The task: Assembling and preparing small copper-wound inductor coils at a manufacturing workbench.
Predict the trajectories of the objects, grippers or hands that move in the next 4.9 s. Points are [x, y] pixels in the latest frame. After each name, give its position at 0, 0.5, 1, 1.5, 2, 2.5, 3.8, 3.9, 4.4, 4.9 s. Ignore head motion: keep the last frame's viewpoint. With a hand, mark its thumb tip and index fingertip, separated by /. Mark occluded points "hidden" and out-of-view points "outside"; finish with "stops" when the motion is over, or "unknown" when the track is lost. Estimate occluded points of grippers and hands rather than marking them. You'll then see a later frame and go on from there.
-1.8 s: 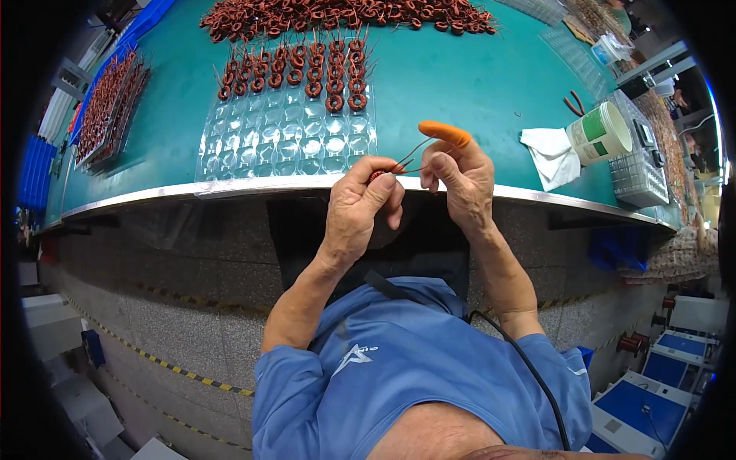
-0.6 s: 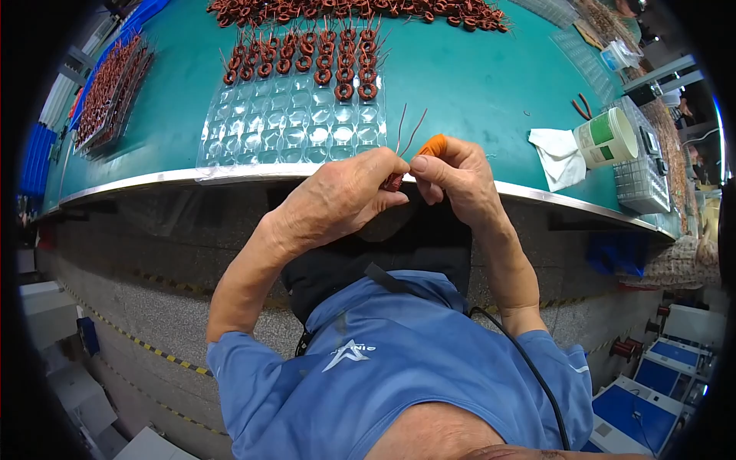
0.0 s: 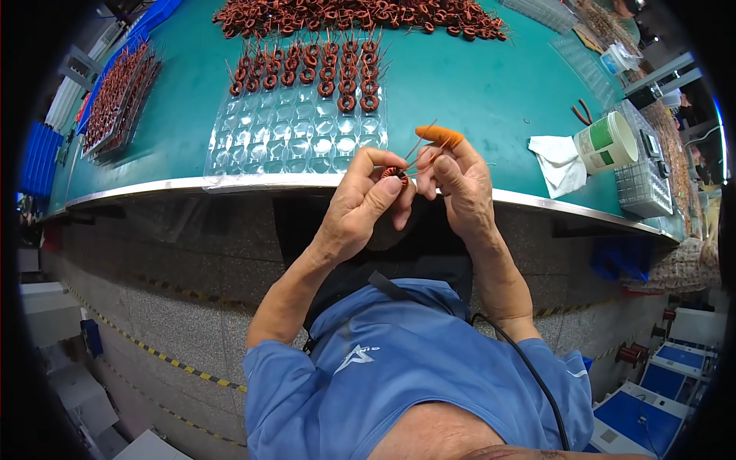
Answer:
copper-wound ring coil: [393, 178] [382, 174] [359, 179] [323, 100] stops
copper-wound ring coil: hidden hidden hidden hidden hidden hidden [378, 145] [372, 149] [401, 141] [389, 155]
left hand: [395, 179]/[403, 167] [389, 170]/[394, 169] [370, 180]/[371, 171] [284, 152]/[264, 132] [334, 189]/[307, 151] [328, 188]/[296, 144] [392, 146]/[403, 131] [389, 151]/[399, 135] [411, 134]/[426, 127] [400, 157]/[403, 133]
right hand: [437, 155]/[424, 145] [440, 160]/[452, 135] [379, 163]/[382, 146] [322, 88]/[319, 82] [453, 32]/[456, 18] [467, 24]/[471, 21] [424, 131]/[409, 104] [427, 144]/[403, 110] [441, 140]/[438, 130] [418, 140]/[429, 124]

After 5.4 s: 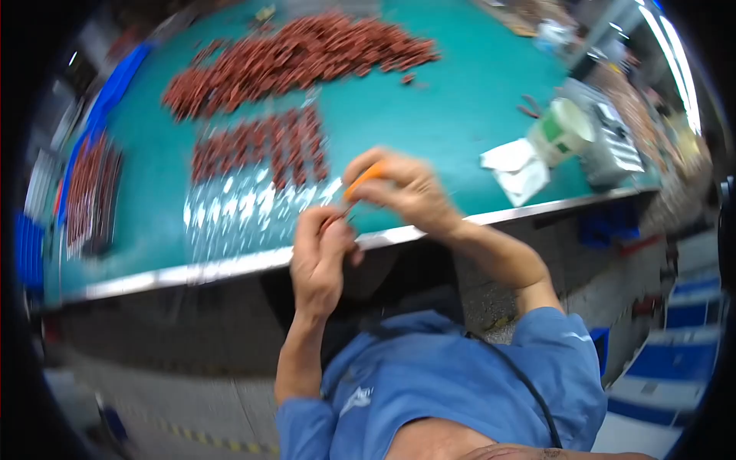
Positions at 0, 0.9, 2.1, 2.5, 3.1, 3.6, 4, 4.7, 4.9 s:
copper-wound ring coil: [335, 222] [331, 205] [322, 235] [319, 231] [349, 242] [362, 214] [343, 225] [288, 198] [282, 203]
left hand: [339, 222]/[344, 212] [340, 208]/[339, 188] [305, 225]/[328, 220] [323, 225]/[326, 215] [358, 251]/[350, 232] [362, 218]/[366, 203] [342, 222]/[349, 212] [255, 238]/[254, 231] [261, 243]/[262, 235]
right hand: [361, 193]/[356, 197] [375, 185]/[360, 187] [350, 200]/[348, 207] [356, 203]/[355, 193] [368, 219]/[371, 236] [392, 193]/[391, 208] [372, 212]/[374, 186] [291, 187]/[286, 179] [308, 167]/[301, 145]

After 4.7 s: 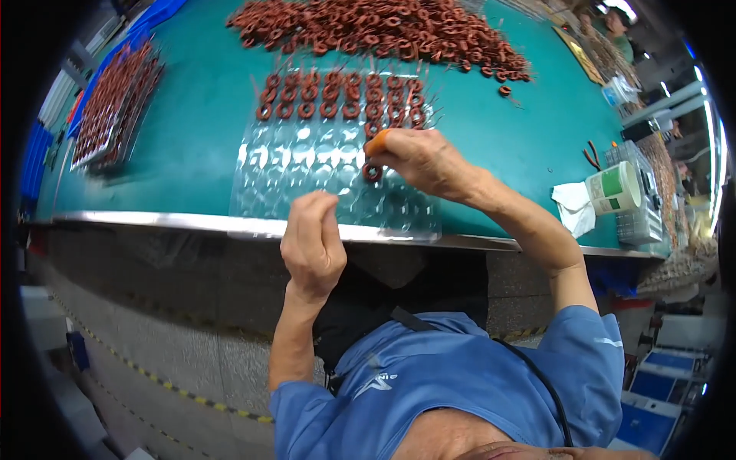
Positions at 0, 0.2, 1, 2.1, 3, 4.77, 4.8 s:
copper-wound ring coil: [505, 91] [505, 91] [466, 121] [476, 294] [470, 255] [456, 234] [455, 234]
left hand: [327, 206]/[332, 198] [326, 212]/[334, 204] [333, 226]/[340, 218] [467, 288]/[473, 269] [460, 245]/[461, 246] [448, 221]/[449, 227] [449, 223]/[449, 227]
right hand: [376, 160]/[373, 150] [398, 145]/[402, 120] [461, 140]/[473, 116] [485, 276]/[479, 263] [490, 235]/[477, 240] [482, 215]/[461, 207] [481, 216]/[459, 214]

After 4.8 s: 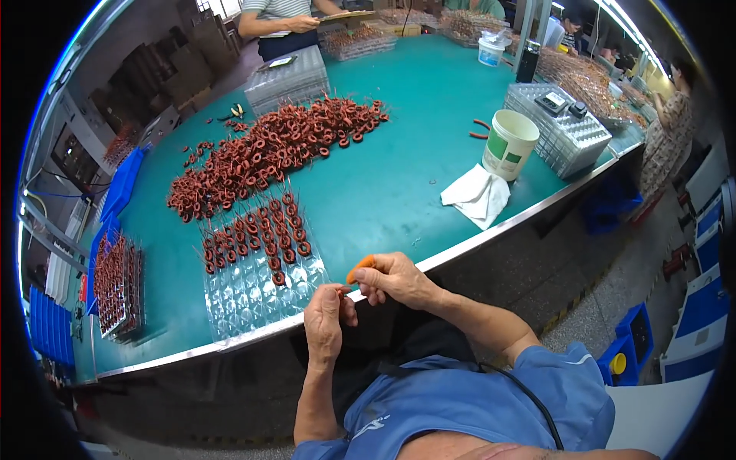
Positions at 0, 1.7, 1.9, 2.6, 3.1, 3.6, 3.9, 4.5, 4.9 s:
copper-wound ring coil: [339, 294] [365, 277] [356, 282] [355, 279] [341, 251] [345, 254] [341, 259] [335, 269] [326, 278]
left hand: [332, 289]/[350, 289] [377, 292]/[361, 275] [369, 292]/[360, 270] [355, 284]/[353, 269] [340, 253]/[335, 229] [352, 251]/[353, 238] [345, 257]/[349, 246] [342, 265]/[338, 244] [331, 270]/[342, 269]
right hand: [359, 270]/[352, 275] [377, 266]/[380, 274] [375, 249]/[374, 267] [368, 271]/[371, 274] [365, 243]/[360, 248] [361, 255]/[362, 245] [358, 257]/[359, 232] [360, 247]/[369, 214] [341, 255]/[338, 258]

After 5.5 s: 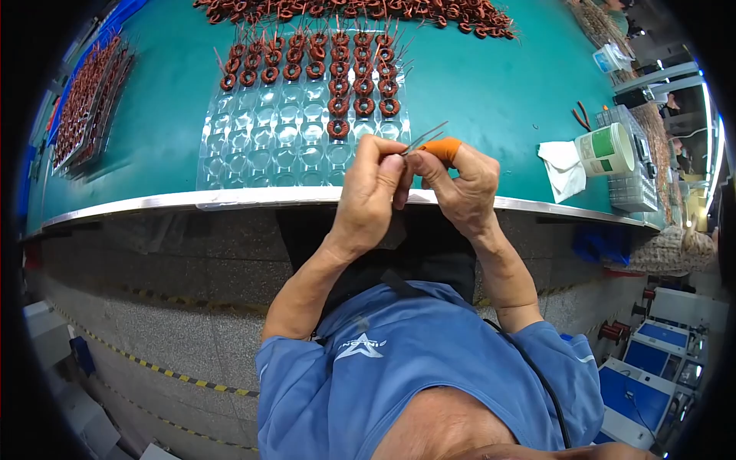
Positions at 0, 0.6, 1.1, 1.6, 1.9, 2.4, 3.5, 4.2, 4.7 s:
copper-wound ring coil: [393, 162] [396, 121] [365, 136] [368, 130] stops
copper-wound ring coil: hidden hidden hidden hidden [464, 32] [466, 41] [427, 163] [431, 176] [443, 176]
left hand: [397, 155]/[403, 152] [365, 181]/[362, 164] [375, 182]/[384, 177] [389, 165]/[400, 159] [384, 173]/[395, 167] unknown
right hand: [413, 155]/[419, 152] [414, 110]/[409, 113] [351, 123]/[365, 115] [459, 38]/[472, 27] [466, 40]/[467, 28] [479, 39]/[471, 36] [452, 156]/[435, 144] [454, 168]/[441, 161] [463, 187]/[477, 180]

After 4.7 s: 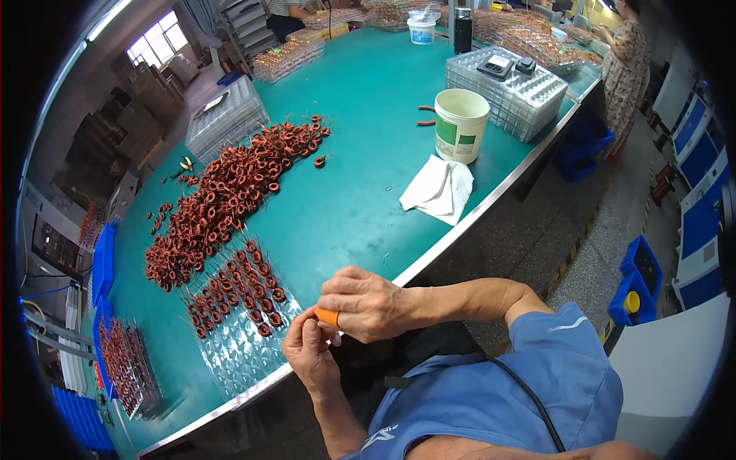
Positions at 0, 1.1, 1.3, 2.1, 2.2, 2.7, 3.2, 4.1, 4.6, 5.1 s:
copper-wound ring coil: [313, 325] [304, 324] [305, 328] [321, 308] [319, 313] [324, 329] [346, 332] [349, 349] stops
left hand: [309, 321]/[318, 308] [311, 322]/[301, 304] [316, 324]/[305, 305] [328, 307]/[325, 290] [325, 313]/[324, 295] [335, 320]/[333, 305] [355, 337]/[351, 316] [356, 349]/[361, 334] [349, 343]/[357, 331] [344, 345]/[360, 337]
right hand: [328, 322]/[327, 314] [326, 302]/[319, 298] [326, 296]/[322, 305] [347, 287]/[344, 274] [344, 295]/[335, 262] [337, 290]/[335, 296] [373, 325]/[350, 309] [366, 338]/[361, 329] [354, 333]/[350, 321] [355, 338]/[346, 329]

